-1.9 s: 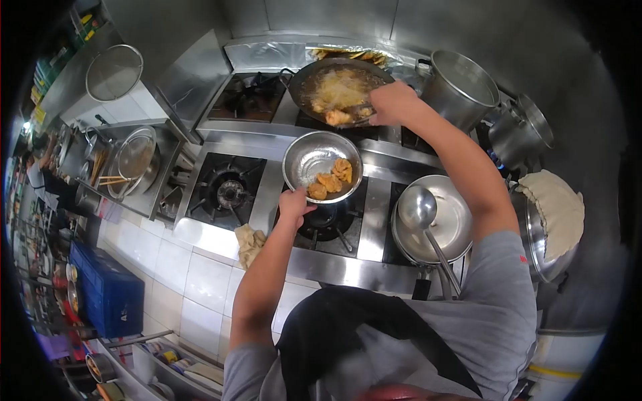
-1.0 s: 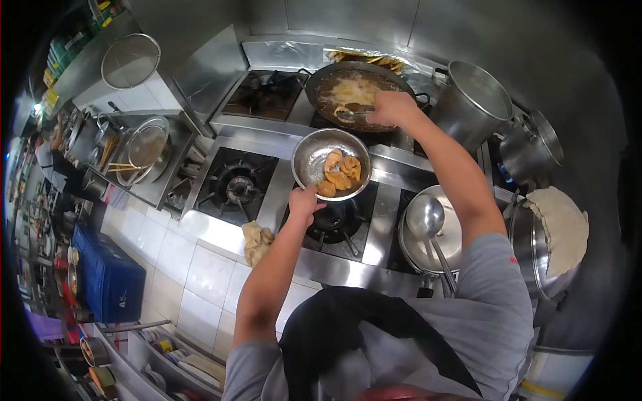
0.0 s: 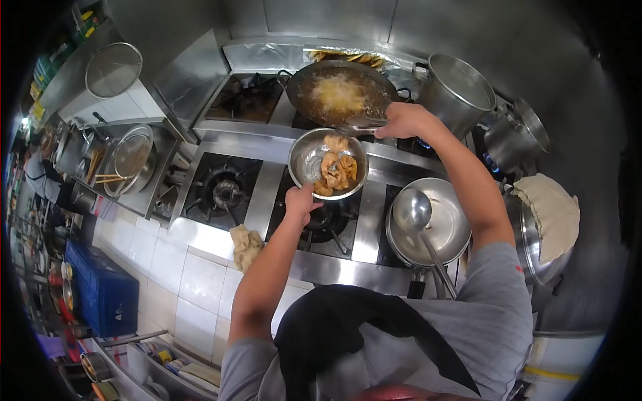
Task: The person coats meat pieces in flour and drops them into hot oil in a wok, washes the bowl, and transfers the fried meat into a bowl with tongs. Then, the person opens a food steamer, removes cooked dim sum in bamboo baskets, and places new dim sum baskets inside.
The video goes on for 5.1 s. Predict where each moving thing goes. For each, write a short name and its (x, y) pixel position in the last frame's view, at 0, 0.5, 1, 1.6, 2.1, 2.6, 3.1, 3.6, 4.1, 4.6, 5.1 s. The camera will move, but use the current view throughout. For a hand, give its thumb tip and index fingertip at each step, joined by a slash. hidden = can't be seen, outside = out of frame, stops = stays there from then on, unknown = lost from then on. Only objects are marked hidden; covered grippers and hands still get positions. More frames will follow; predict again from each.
steel mixing bowl: (328, 164) (327, 166) (327, 169) (309, 183) (302, 185) (299, 188) (300, 188) (303, 190) (298, 187) (299, 188) (299, 175)
metal tongs: (365, 125) (366, 103) (370, 135) (342, 90) (364, 79) (358, 87) (341, 96) (357, 82) (334, 89) (327, 90) (327, 88)
fried meat piece: (335, 143) (328, 161) (328, 165) hidden hidden hidden hidden hidden hidden hidden hidden
fried meat piece: hidden hidden (343, 132) (317, 186) (310, 189) (307, 191) (308, 192) (310, 193) (306, 191) (307, 192) (307, 178)
left hand: (312, 184)/(310, 187) (309, 188)/(308, 189) (310, 191)/(309, 192) (292, 206)/(292, 208) (284, 211)/(286, 211) (281, 214)/(283, 214) (283, 214)/(284, 214) (284, 217)/(285, 216) (282, 216)/(283, 215) (282, 217)/(283, 215) (283, 202)/(285, 203)
right hand: (385, 133)/(398, 127) (379, 114)/(383, 110) (391, 143)/(404, 136) (352, 108)/(360, 100) (368, 83)/(378, 76) (354, 87)/(366, 92) (345, 96)/(361, 93) (358, 80)/(369, 73) (343, 94)/(353, 87) (337, 97)/(344, 89) (339, 97)/(346, 88)

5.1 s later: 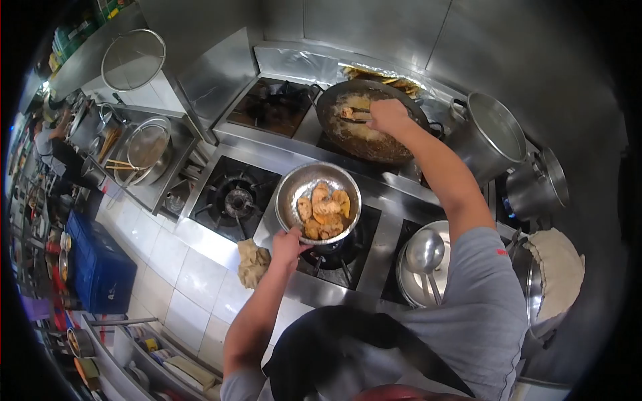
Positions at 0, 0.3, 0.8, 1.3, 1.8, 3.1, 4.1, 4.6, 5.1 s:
steel mixing bowl: (318, 204) (326, 191) (332, 190) (324, 197) (323, 199) (260, 259) outside hidden hidden
metal tongs: (360, 115) (377, 124) (395, 115) (386, 115) (387, 110) (325, 242) (182, 392) outside hidden
fried meat piece: (326, 208) (334, 194) (341, 196) (331, 204) (330, 205) hidden hidden hidden hidden
fried meat piece: (347, 112) (361, 119) (337, 165) (336, 177) (335, 179) hidden hidden hidden hidden
left hand: (298, 230)/(299, 229) (307, 215)/(307, 215) (311, 216)/(310, 215) (303, 224)/(305, 221) (301, 226)/(303, 226) (260, 279)/(265, 276) outside outside unknown
right hand: (372, 127)/(380, 118) (387, 135)/(402, 130) (409, 126)/(423, 124) (393, 118)/(401, 111) (395, 118)/(402, 108) (334, 255)/(338, 230) (193, 395)/(194, 385) outside unknown

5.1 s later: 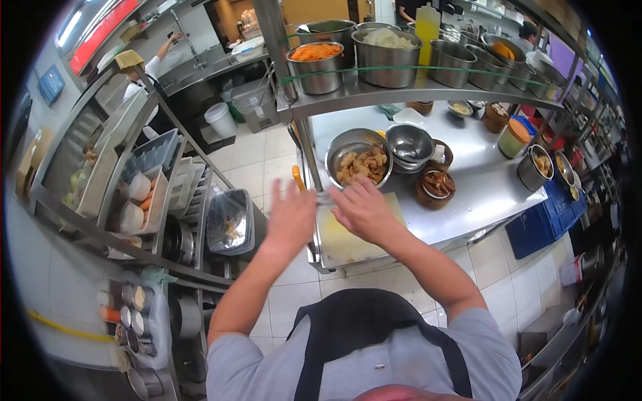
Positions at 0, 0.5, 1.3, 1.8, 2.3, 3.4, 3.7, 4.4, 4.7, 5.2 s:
metal tongs: (323, 198) (259, 140) outside outside outside hidden hidden hidden hidden hidden
left hand: (312, 206)/(310, 197) (246, 170)/(239, 160) outside outside outside unknown
right hand: (341, 214)/(340, 195) (373, 251)/(377, 236) outside unknown

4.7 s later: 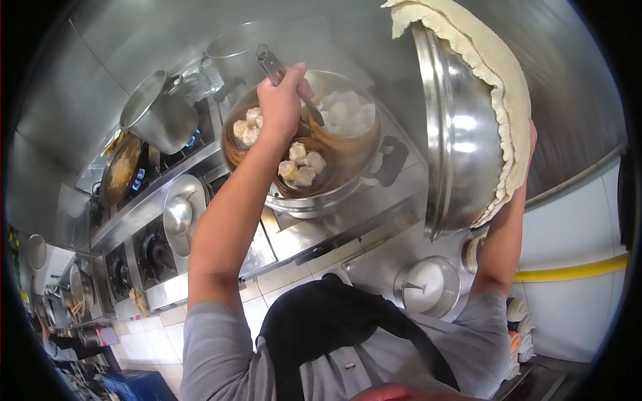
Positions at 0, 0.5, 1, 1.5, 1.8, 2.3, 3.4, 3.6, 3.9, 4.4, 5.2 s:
metal tongs: (287, 83) (306, 72) (151, 113) (113, 357) (136, 371) outside hidden hidden outside outside (287, 70)
domed steel steamer lid: (466, 125) (459, 129) (465, 104) (431, 97) (470, 92) (430, 83) (121, 260) (117, 263) (146, 214) (285, 112) (440, 62)
cream cloth: (497, 85) (491, 91) (496, 67) (472, 63) (514, 68) (495, 84) (104, 253) (110, 256) (130, 182) (286, 63) (489, 55)
bamboo basket of paper-lined soup dumplings: (344, 117) (352, 113) (269, 148) (174, 325) (166, 333) (159, 375) outside outside outside (153, 379) (336, 107)
left hand: (300, 67)/(300, 79) (320, 67)/(321, 78) (169, 81)/(155, 117) (96, 357)/(102, 361) (112, 377)/(117, 380) outside outside outside outside outside (301, 60)/(303, 70)
right hand: (519, 113)/(505, 105) (521, 117)/(506, 107) (520, 106)/(506, 98) (503, 91)/(491, 78) (525, 83)/(511, 75) (433, 27)/(428, 23) unknown

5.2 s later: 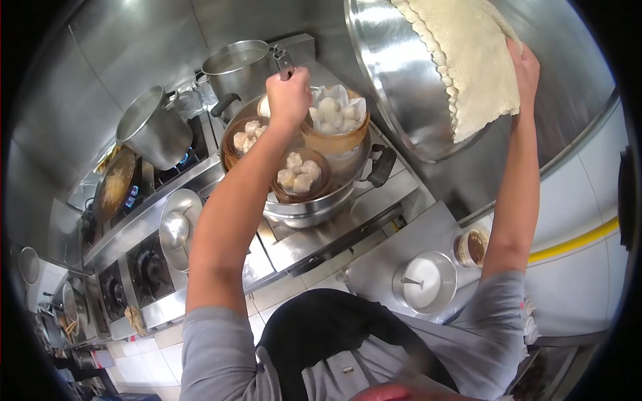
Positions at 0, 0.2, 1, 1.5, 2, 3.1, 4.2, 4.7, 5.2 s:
metal tongs: (291, 80) (303, 83) (229, 95) (190, 123) (189, 126) (274, 190) (145, 171) (134, 372) (158, 391)
domed steel steamer lid: (426, 70) (421, 72) (400, 74) (373, 79) (367, 81) (378, 95) (333, 85) (285, 142) (283, 145)
cream cloth: (469, 60) (467, 60) (433, 57) (380, 46) (379, 52) (403, 78) (333, 51) (258, 120) (257, 121)
bamboo basket of paper-lined soup dumplings: (335, 114) (342, 119) (331, 132) stops
left hand: (303, 71)/(305, 80) (317, 76)/(319, 85) (251, 80)/(253, 94) (202, 104)/(203, 118) (197, 107)/(198, 119) (278, 200)/(288, 174) (137, 140)/(152, 156) (119, 366)/(129, 368) (146, 385)/(155, 386)
right hand: (505, 38)/(501, 42) (504, 34)/(498, 39) (473, 26)/(473, 31) (436, 18)/(442, 22) (435, 17)/(441, 18) (447, 28)/(445, 19) (373, 2)/(385, 5) (261, 84)/(277, 70) (263, 88)/(290, 71)

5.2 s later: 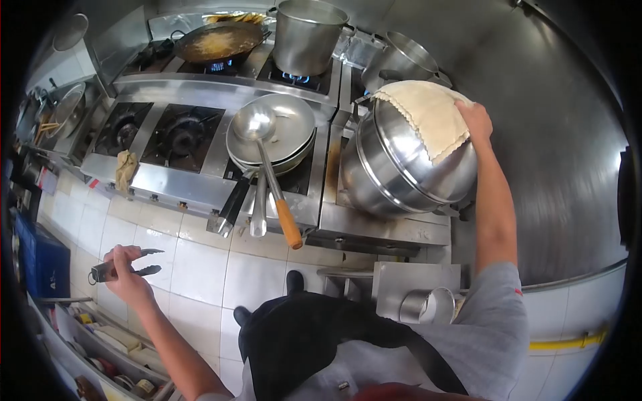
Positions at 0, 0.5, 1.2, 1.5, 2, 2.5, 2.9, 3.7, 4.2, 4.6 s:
metal tongs: (125, 267) (144, 291) (195, 345) (203, 343) (158, 283) (342, 100) (428, 74) (469, 49) (445, 83) (434, 86)
domed steel steamer lid: (423, 143) (420, 148) (426, 142) (426, 142) (424, 143) (522, 141) (519, 160) (519, 161) (506, 158) (502, 150)
cream cloth: (426, 114) (426, 113) (417, 116) (417, 116) (421, 115) (548, 139) (545, 165) (543, 168) (530, 166) (516, 144)
bamboo basket of siu mai: (416, 119) (416, 119) (416, 119) (416, 119) (416, 119) (416, 119) (418, 118) (455, 95) (429, 123) (422, 127)
left hand: (115, 248)/(126, 257) (140, 275)/(147, 280) (197, 338)/(200, 343) (207, 338)/(208, 347) (163, 266)/(167, 279) (344, 62)/(333, 81) (441, 70)/(432, 75) (484, 43)/(478, 50) (457, 79)/(455, 86) (446, 82)/(445, 89)
right hand: (457, 104)/(471, 110) (454, 104)/(469, 113) (321, 256)/(324, 259) (304, 292)/(309, 292) (460, 106)/(471, 112) (566, 132)/(558, 135) (569, 165)/(562, 163) (571, 167)/(564, 165) (567, 163)/(560, 162) (561, 151)/(555, 153)

